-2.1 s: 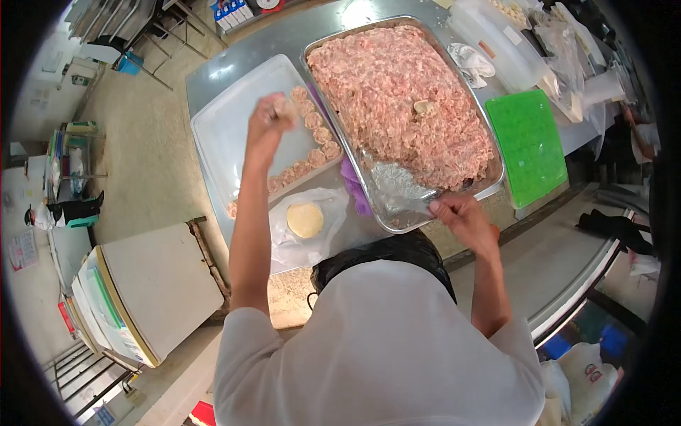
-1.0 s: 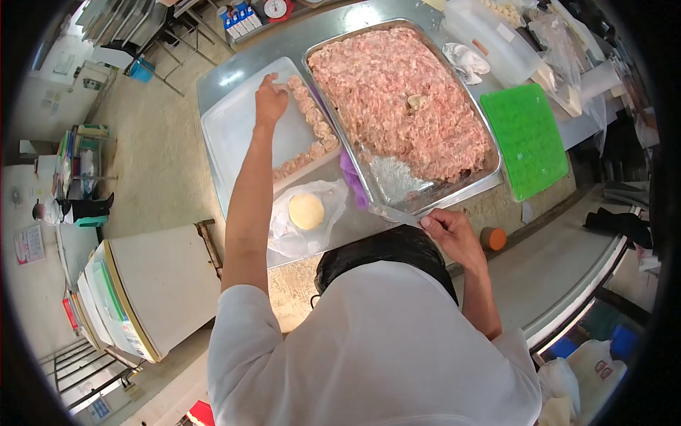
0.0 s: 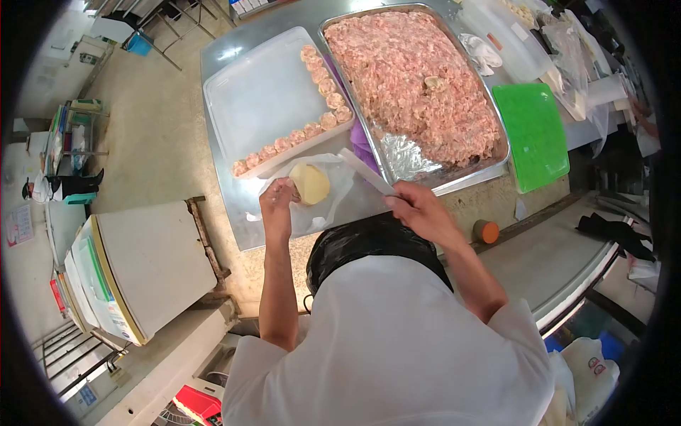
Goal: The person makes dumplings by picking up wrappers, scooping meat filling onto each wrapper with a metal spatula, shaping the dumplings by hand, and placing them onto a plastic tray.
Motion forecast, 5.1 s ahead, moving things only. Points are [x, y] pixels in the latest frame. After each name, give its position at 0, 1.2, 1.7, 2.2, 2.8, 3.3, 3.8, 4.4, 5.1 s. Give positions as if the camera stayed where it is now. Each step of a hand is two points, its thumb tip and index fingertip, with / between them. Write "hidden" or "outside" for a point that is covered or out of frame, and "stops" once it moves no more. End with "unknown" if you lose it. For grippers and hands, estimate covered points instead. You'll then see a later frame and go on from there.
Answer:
metal spatula: [368, 174] [473, 115] [485, 145] [467, 165] [452, 160] [440, 175] [453, 160] [422, 154] [453, 169]
round wrapper made into a dumpling: [306, 183] [346, 173] [343, 171] [346, 176] [369, 158] [354, 161] [338, 175] [342, 175] [339, 155]
left hand: [290, 182]/[297, 182] [334, 162]/[339, 150] [332, 161]/[335, 150] [338, 166]/[342, 150] [353, 148]/[361, 135] [341, 149]/[346, 138] [324, 167]/[330, 151] [329, 165]/[334, 150] [312, 145]/[331, 132]
right hand: [388, 200]/[391, 206] [492, 145]/[487, 132] [511, 169]/[499, 157] [491, 175]/[482, 172] [472, 171]/[470, 182] [472, 176]/[459, 172] [477, 165]/[476, 166] [434, 159]/[436, 160] [483, 173]/[470, 169]

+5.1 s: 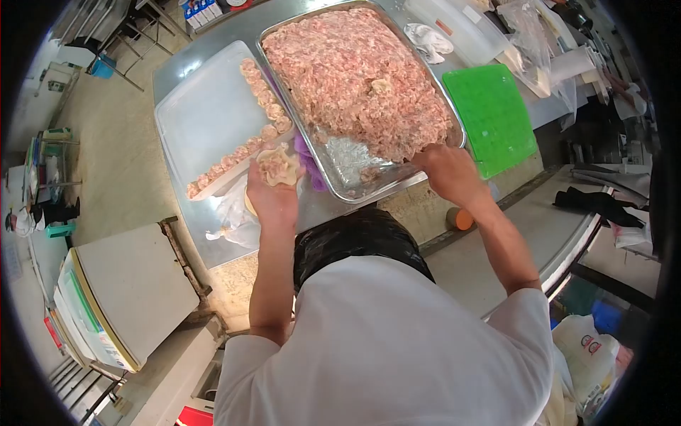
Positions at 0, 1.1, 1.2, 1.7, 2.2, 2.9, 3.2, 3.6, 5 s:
metal spatula: [400, 165] [398, 163] [403, 161] [348, 168] [413, 167] [431, 135] [432, 137] [425, 137] [364, 170]
round wrapper made into a dumpling: [279, 167] [281, 180] [279, 180] [315, 151] [280, 166] [293, 174] [296, 175] [296, 176] [315, 145]
left hand: [251, 160]/[269, 145] [248, 174]/[270, 159] [249, 172]/[271, 159] [285, 141]/[312, 130] [253, 158]/[270, 146] [269, 162]/[285, 154] [270, 163]/[286, 155] [271, 164]/[288, 157] [289, 133]/[313, 125]
right hand: [433, 165]/[419, 163] [422, 159]/[424, 158] [424, 159]/[429, 160] [380, 188]/[369, 167] [441, 162]/[433, 159] [457, 150]/[451, 148] [455, 152]/[451, 147] [447, 152]/[443, 147] [400, 186]/[386, 172]

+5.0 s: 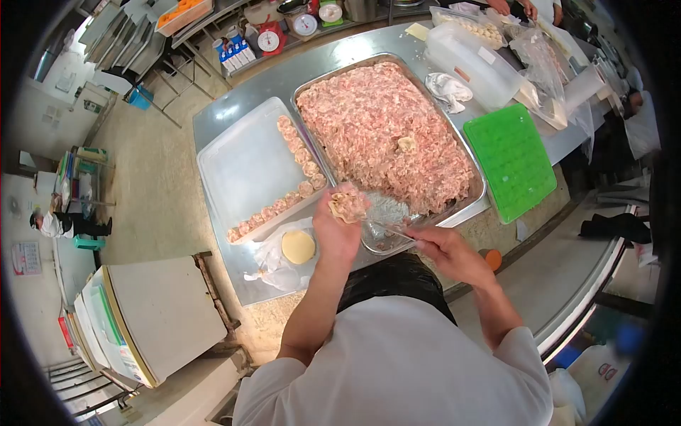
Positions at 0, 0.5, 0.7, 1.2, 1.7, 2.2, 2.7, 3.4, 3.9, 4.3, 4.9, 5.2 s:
metal spatula: [389, 227] [411, 204] [394, 225] [377, 226] [389, 220] [397, 243] [422, 203] [381, 239] [386, 233] [388, 235] [403, 216] [382, 231]
round wrapper made into a dumpling: [347, 203] [342, 205] [343, 203] [347, 212] [335, 216] [366, 251] [364, 227] [352, 249] [352, 244] [356, 246] [350, 232] [352, 239]
left hand: [323, 192]/[345, 186] [318, 191]/[336, 185] [317, 189]/[337, 184] [323, 196]/[338, 200] [327, 204]/[339, 200] [392, 268]/[387, 249] [390, 245]/[378, 213] [377, 254]/[368, 246] [381, 252]/[370, 239] [380, 249]/[372, 242] [376, 252]/[364, 224] [378, 249]/[366, 234]
right hand: [421, 240]/[409, 228] [440, 224]/[434, 211] [430, 237]/[422, 223] [405, 240]/[395, 224] [417, 231]/[413, 221] [422, 236]/[429, 233] [450, 205]/[459, 211] [414, 229]/[427, 230] [415, 224]/[427, 225] [420, 224]/[433, 226] [429, 210]/[445, 216] [410, 221]/[423, 224]

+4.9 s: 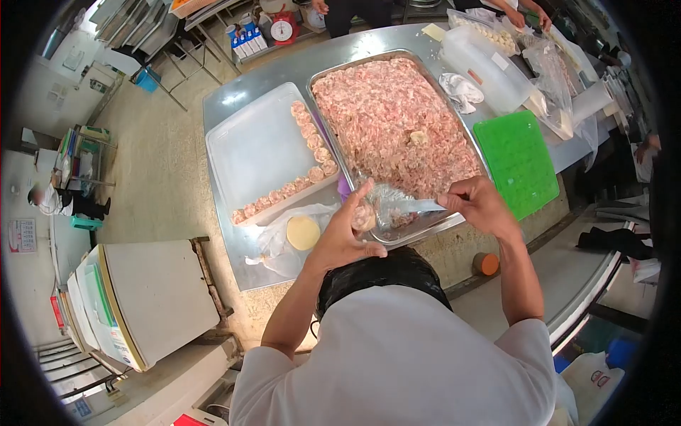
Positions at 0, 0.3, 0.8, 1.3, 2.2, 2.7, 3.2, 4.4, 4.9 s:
metal spatula: [415, 206] [394, 219] [388, 226] [403, 209] [414, 212] [414, 211] [414, 213] [338, 244] [351, 253]
round wrapper made into a dumpling: [363, 217] [363, 226] [364, 231] [354, 225] [278, 96] [291, 96] stops
left hand: [388, 238]/[377, 210] [388, 236]/[377, 221] [384, 237]/[377, 228] [383, 241]/[373, 218] [283, 100]/[284, 90] [289, 104]/[292, 89] [285, 105]/[286, 85] [307, 240]/[305, 235] [308, 240]/[304, 232]
right hand: [441, 200]/[456, 208] [422, 210]/[434, 215] [418, 215]/[432, 217] [428, 204]/[442, 214] [425, 214]/[427, 229] [428, 212]/[429, 228] [430, 220]/[427, 232] [351, 257]/[356, 267] [364, 265]/[369, 272]

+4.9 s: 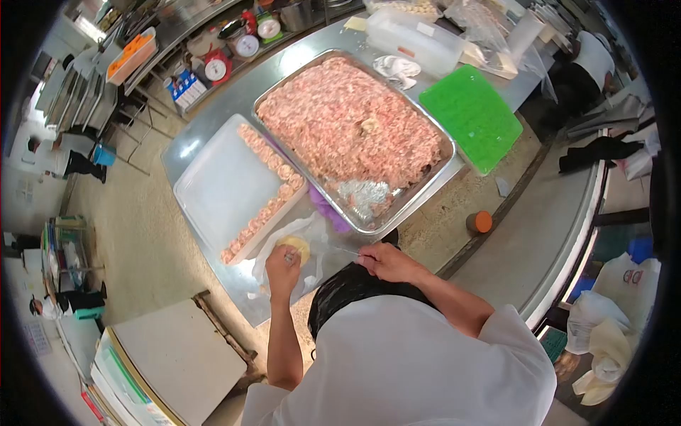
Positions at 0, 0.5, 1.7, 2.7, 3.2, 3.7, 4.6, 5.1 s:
metal spatula: [343, 253] [448, 136] [428, 161] [413, 133] [412, 143] [366, 187] [386, 219] [422, 129]
round wrapper made into a dumpling: [295, 249] [288, 252] [352, 195] [318, 200] [308, 206] [337, 182] [364, 239] [349, 232]
left hand: [299, 257]/[292, 251] [271, 253]/[271, 250] [335, 185]/[344, 175] [295, 190]/[312, 176] [283, 199]/[299, 189] [311, 173]/[328, 164] [389, 254]/[382, 231] [374, 234]/[363, 236]
right hand: [359, 260]/[366, 266] [464, 153]/[459, 151] [443, 169]/[436, 175] [444, 144]/[437, 142] [434, 152]/[432, 156] [399, 199]/[389, 184] [405, 200]/[410, 195] [445, 140]/[441, 137]

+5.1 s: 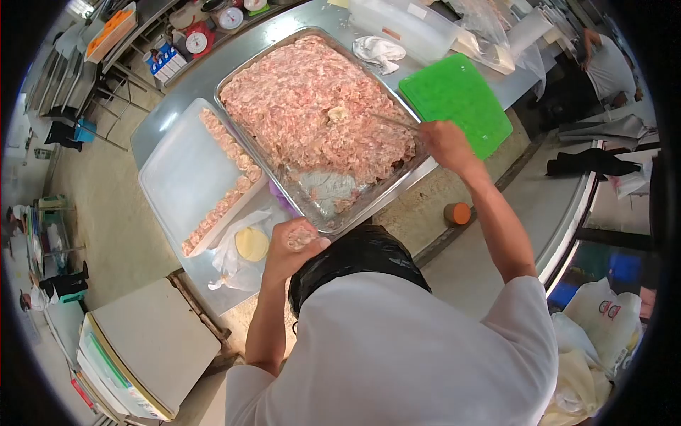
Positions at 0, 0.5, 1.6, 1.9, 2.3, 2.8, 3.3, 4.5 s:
metal spatula: [396, 122] [386, 136] [355, 212] [345, 215] [357, 194] [332, 223] [335, 184] [356, 199]
round wrapper made into a dumpling: [300, 237] [302, 239] [311, 231] [309, 233] [307, 219] [309, 234] [281, 212] [195, 112]
left hand: [327, 241]/[317, 240] [328, 241]/[317, 241] [340, 234]/[326, 231] [334, 235]/[324, 228] [336, 238]/[318, 208] [331, 236]/[322, 229] [312, 227]/[298, 205] [196, 118]/[196, 106]
right hand: [421, 137]/[417, 133] [415, 147]/[409, 143] [385, 198]/[393, 194] [379, 199]/[383, 199] [386, 185]/[400, 189] [365, 206]/[372, 204] [365, 175]/[381, 181] [367, 189]/[364, 206]

